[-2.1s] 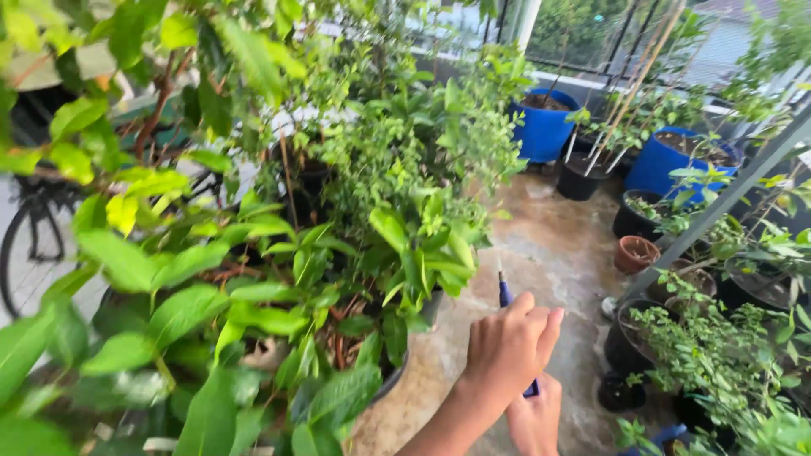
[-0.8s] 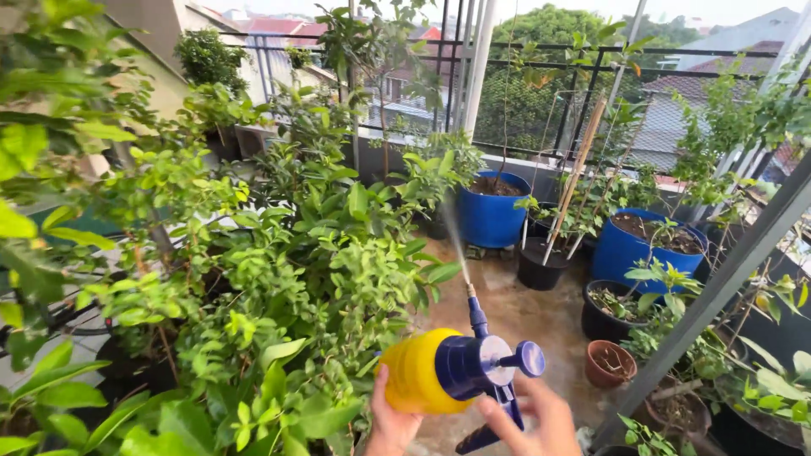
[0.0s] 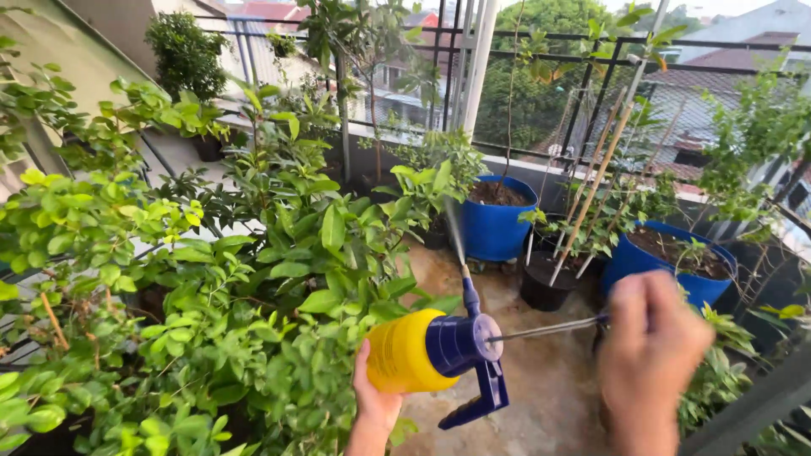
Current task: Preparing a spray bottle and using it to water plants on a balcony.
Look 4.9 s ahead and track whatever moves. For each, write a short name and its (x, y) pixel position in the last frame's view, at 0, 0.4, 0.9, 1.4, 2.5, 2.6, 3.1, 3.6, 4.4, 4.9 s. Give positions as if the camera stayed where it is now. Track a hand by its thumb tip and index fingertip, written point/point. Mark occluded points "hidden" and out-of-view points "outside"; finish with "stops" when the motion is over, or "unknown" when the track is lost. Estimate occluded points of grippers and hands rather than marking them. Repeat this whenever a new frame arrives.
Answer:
yellow and blue pump spray bottle: (433, 350) (491, 303) (487, 258) (449, 211) (477, 181) (486, 179) (510, 209) (507, 219) (530, 248) (486, 294)
left hand: (363, 339)/(389, 332) (411, 307)/(427, 301) (417, 259)/(426, 253) (396, 217)/(409, 219) (430, 190)/(438, 193) (441, 189)/(449, 192) (471, 226)/(484, 232) (471, 233)/(485, 239) (487, 253)/(504, 262) (446, 336)/(460, 330)
right hand: (632, 278)/(625, 299) (590, 265)/(593, 279) (556, 227)/(562, 240) (494, 173)/(496, 181) (533, 146)/(535, 153) (523, 145)/(526, 155) (567, 142)/(570, 152) (531, 181)/(536, 188) (563, 216)/(566, 224) (528, 208)/(536, 218)

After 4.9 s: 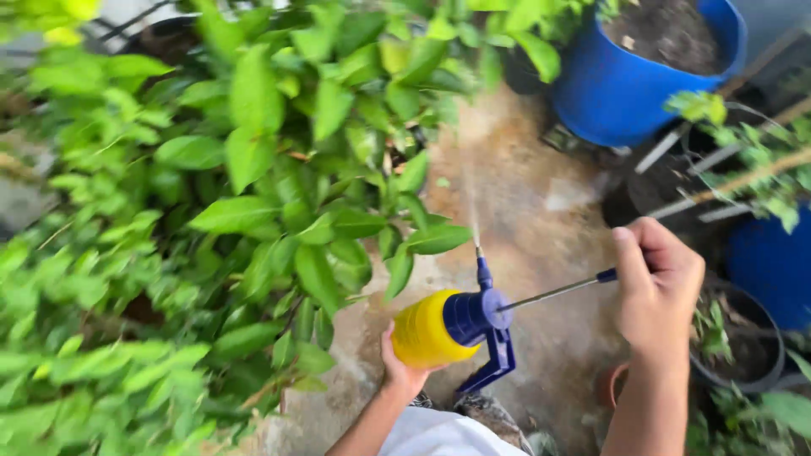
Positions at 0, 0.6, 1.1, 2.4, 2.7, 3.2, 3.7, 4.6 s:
yellow and blue pump spray bottle: (450, 324) outside outside outside outside outside outside outside
left hand: (388, 322)/(420, 312) outside outside outside outside outside outside outside
right hand: (625, 229)/(629, 261) (384, 387)/(406, 399) outside outside outside outside unknown

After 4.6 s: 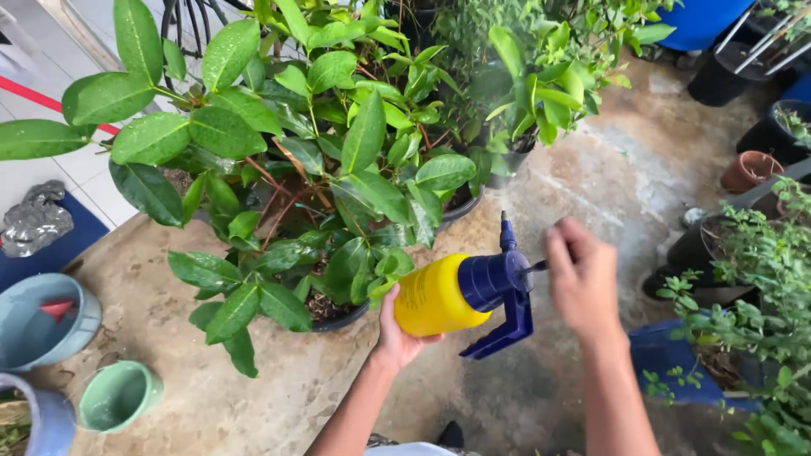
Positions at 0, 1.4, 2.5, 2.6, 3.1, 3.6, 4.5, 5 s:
yellow and blue pump spray bottle: (460, 290) (413, 293) (444, 333) (439, 333) (382, 368) (344, 367) outside outside
left hand: (391, 287)/(428, 286) (368, 274)/(399, 285) (391, 310)/(429, 322) (380, 326)/(417, 337) (340, 357)/(379, 359) (308, 353)/(350, 352) outside/(355, 445) outside
right hand: (552, 230)/(557, 252) (476, 249)/(479, 258) (532, 274)/(532, 266) (534, 276)/(534, 284) (514, 279)/(535, 294) (420, 297)/(422, 320) (387, 398)/(369, 395) outside

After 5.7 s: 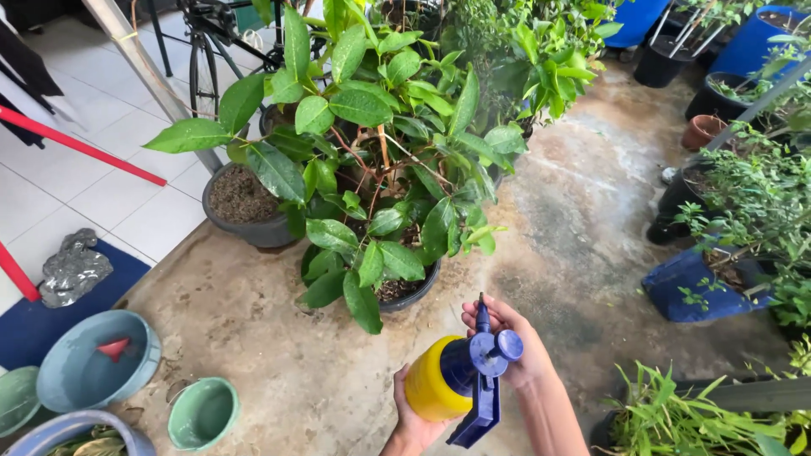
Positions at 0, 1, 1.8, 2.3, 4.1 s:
yellow and blue pump spray bottle: (454, 374) (445, 373) (467, 350) (475, 329) (604, 190)
left hand: (401, 363)/(449, 353) (402, 357)/(442, 352) (402, 329)/(435, 320) (403, 295)/(438, 290) (516, 226)/(542, 213)
right hand: (490, 297)/(476, 303) (490, 295)/(477, 299) (527, 325)/(545, 331) (605, 317)/(620, 351) (711, 147)/(711, 169)

